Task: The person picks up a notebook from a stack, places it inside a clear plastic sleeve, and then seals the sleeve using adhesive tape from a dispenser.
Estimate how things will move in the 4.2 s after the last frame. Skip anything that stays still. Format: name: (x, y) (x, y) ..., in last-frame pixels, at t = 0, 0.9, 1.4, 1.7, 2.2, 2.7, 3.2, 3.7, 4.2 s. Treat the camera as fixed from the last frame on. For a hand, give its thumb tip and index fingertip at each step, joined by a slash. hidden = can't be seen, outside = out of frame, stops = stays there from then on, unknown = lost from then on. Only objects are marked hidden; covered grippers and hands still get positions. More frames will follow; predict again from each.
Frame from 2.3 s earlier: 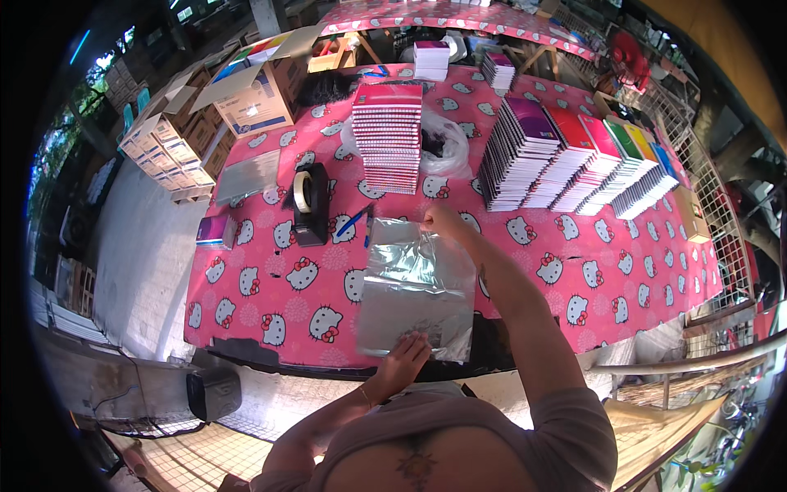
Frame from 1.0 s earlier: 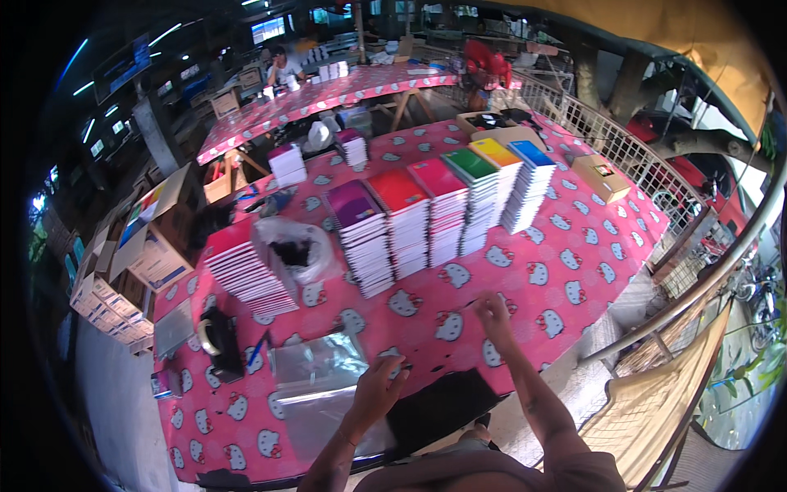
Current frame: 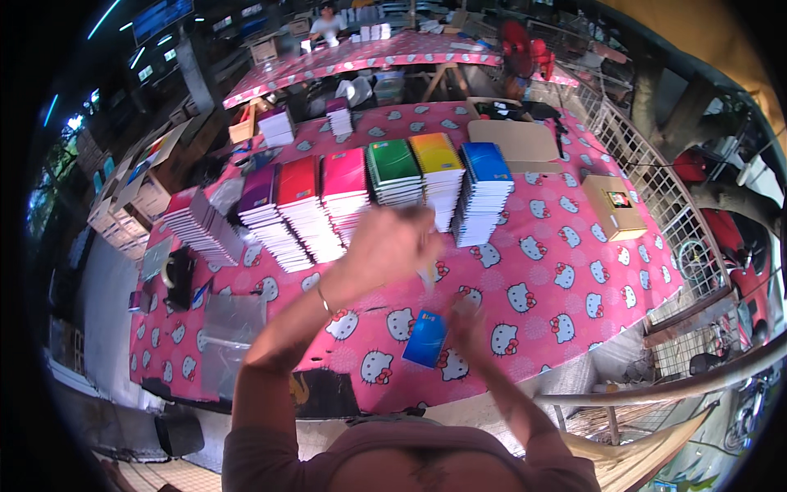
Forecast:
bundle of spiral notebooks with blue cover: (425, 338) (421, 338) (415, 340) (415, 340) (415, 340) (415, 340) (415, 340) (408, 349) (412, 344)
red spiral notebook: (298, 180) (286, 182) (404, 340) (393, 336) (393, 336) (393, 336) hidden hidden hidden
pink spiral notebook: (344, 171) (344, 171) (344, 171) (341, 173) (408, 310) (394, 348) stops
yellow spiral notebook: hidden (426, 154) (426, 154) (426, 154) (426, 154) (435, 152) (411, 330) (430, 364) (430, 364)
green spiral notebook: hidden (386, 169) (386, 169) (386, 169) (386, 169) (386, 169) (370, 244) (414, 340) (417, 338)
green spiral notebook: (392, 161) (412, 340) (420, 320) (420, 320) hidden hidden hidden hidden hidden
left hand: (433, 235)/(425, 229) (297, 207)/(297, 180) (424, 376)/(427, 347) (312, 215)/(304, 188) (268, 195)/(274, 168) (421, 273)/(401, 256) (352, 292)/(356, 272) (273, 216)/(272, 190) (269, 212)/(272, 197)
right hand: (450, 315)/(449, 302) (413, 369)/(409, 356) (400, 238)/(402, 212) (344, 210)/(334, 188) (408, 355)/(399, 342) (434, 187)/(425, 168) (438, 317)/(436, 309) (438, 333)/(441, 320) (436, 342)/(444, 328)

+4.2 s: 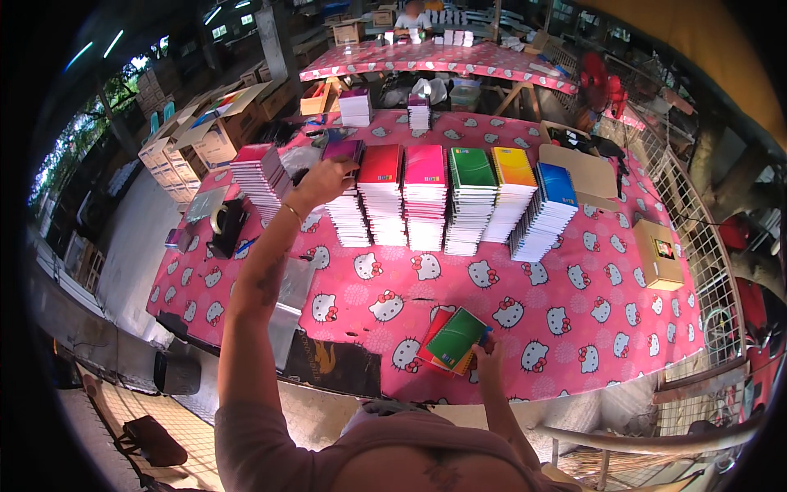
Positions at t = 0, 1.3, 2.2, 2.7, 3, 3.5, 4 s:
bundle of spiral notebooks with blue cover: (455, 341) (461, 339) (244, 318) (247, 319) (242, 318) (248, 321) (250, 318)
purple spiral notebook: (342, 155) (463, 334) hidden hidden hidden hidden hidden
left hand: (351, 180)/(358, 167) (458, 356)/(461, 337) (263, 344)/(252, 310) (270, 344)/(257, 305) (257, 344)/(245, 309) (257, 342)/(250, 310) (267, 344)/(260, 309)
right hand: (473, 346)/(484, 335) (485, 342)/(483, 342) (259, 343)/(278, 298) (256, 340)/(272, 307) (256, 341)/(269, 302) (260, 343)/(273, 304) (261, 346)/(272, 309)

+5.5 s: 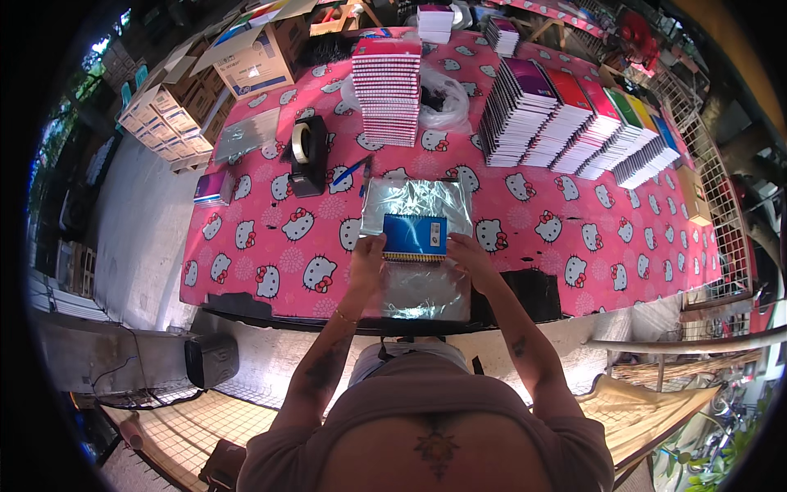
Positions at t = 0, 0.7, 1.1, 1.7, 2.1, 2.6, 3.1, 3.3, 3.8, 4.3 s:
clear plastic sleeve: (417, 250) (414, 246) (412, 245) (414, 242) (413, 239) (416, 240) (413, 238) stops
left hand: (374, 241)/(373, 241) (376, 280)/(373, 277) (384, 295)/(385, 279) (363, 235)/(363, 229) (409, 197)/(409, 192) (412, 193)/(419, 184) (412, 200)/(411, 192) (412, 215)/(413, 207) (407, 247)/(410, 234) (417, 247)/(412, 228)
right hand: (448, 250)/(448, 244) (442, 296)/(441, 288) (442, 295)/(441, 287) (400, 282)/(399, 255) (402, 279)/(398, 252) (403, 275)/(400, 253) (402, 278)/(398, 255) (403, 277)/(399, 251) (402, 279)/(401, 254) (422, 255)/(428, 228)

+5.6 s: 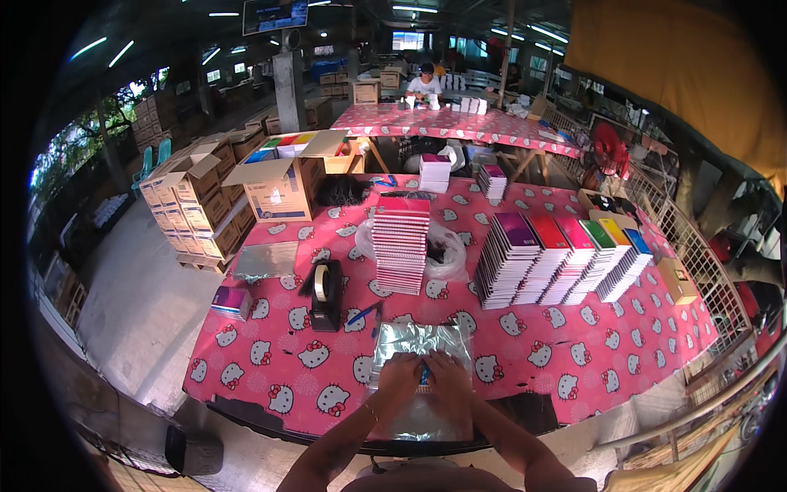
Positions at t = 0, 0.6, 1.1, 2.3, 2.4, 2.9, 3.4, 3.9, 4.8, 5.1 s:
left hand: (420, 369)/(420, 360) (388, 363)/(388, 364) (417, 375)/(419, 367) (418, 390)/(422, 375) (420, 392)/(425, 377) (365, 376)/(353, 358) (316, 310)/(312, 311) (304, 334)/(303, 334) (395, 366)/(391, 376) (421, 356)/(415, 373)
right hand: (430, 373)/(426, 356) (432, 376)/(427, 359) (427, 390)/(430, 372) (426, 397)/(430, 374) (430, 400)/(431, 378) (430, 401)/(433, 382) (428, 400)/(430, 381) stops

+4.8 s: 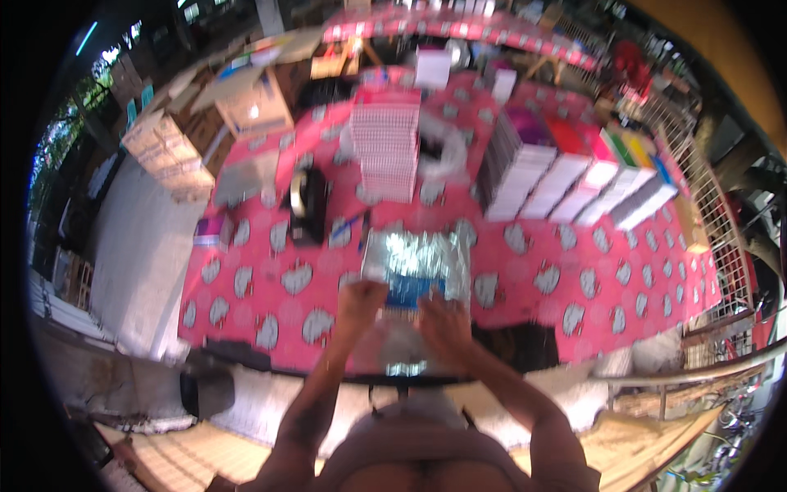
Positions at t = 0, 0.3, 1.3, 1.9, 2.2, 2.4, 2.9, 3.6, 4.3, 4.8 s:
bundle of spiral notebooks with blue cover: (414, 293) (422, 292) (431, 295) (425, 298) (416, 304) (414, 307) (413, 312) (413, 313) (418, 318) (426, 318)
clear plastic sleeve: (414, 293) (421, 294) (430, 298) (422, 299) (411, 304) (404, 306) (406, 309) (407, 311) (412, 319) (423, 320)
left hand: (383, 286)/(379, 297) (413, 274)/(406, 294) (401, 305)/(403, 283) (418, 320)/(404, 280) (324, 251)/(311, 230) (302, 221)/(303, 223) (305, 236)/(306, 234) (385, 297)/(393, 281) unknown
right hand: (419, 324)/(422, 303) (421, 318)/(424, 300) (436, 235)/(428, 259) (434, 317)/(444, 274) (429, 322)/(433, 293) (411, 328)/(413, 308) (397, 321)/(405, 295) (398, 323)/(403, 298) (431, 301)/(440, 275) (424, 288)/(428, 265)

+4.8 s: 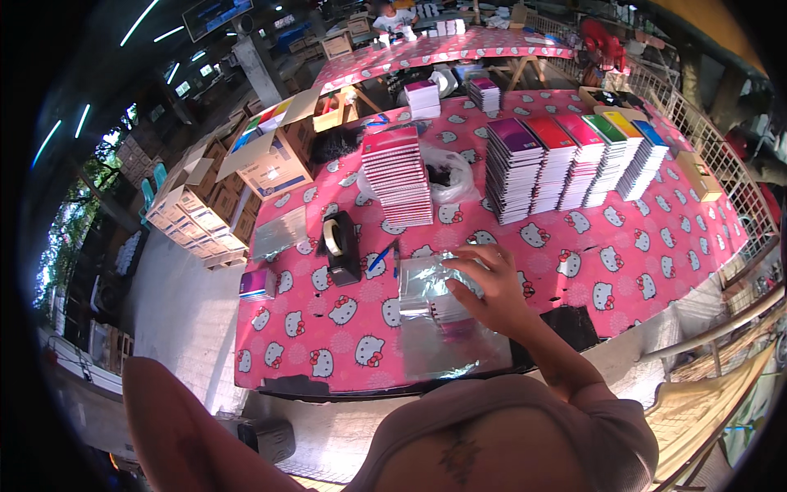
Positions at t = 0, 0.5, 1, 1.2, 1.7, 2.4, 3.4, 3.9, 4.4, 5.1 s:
right hand: (451, 285)/(450, 264) (466, 292)/(462, 275) (456, 329)/(455, 304) (476, 325)/(486, 293) (468, 332)/(459, 307) (474, 320)/(460, 300) (468, 301)/(470, 287) (471, 302)/(471, 296) (466, 301)/(466, 280) (480, 325)/(471, 328)

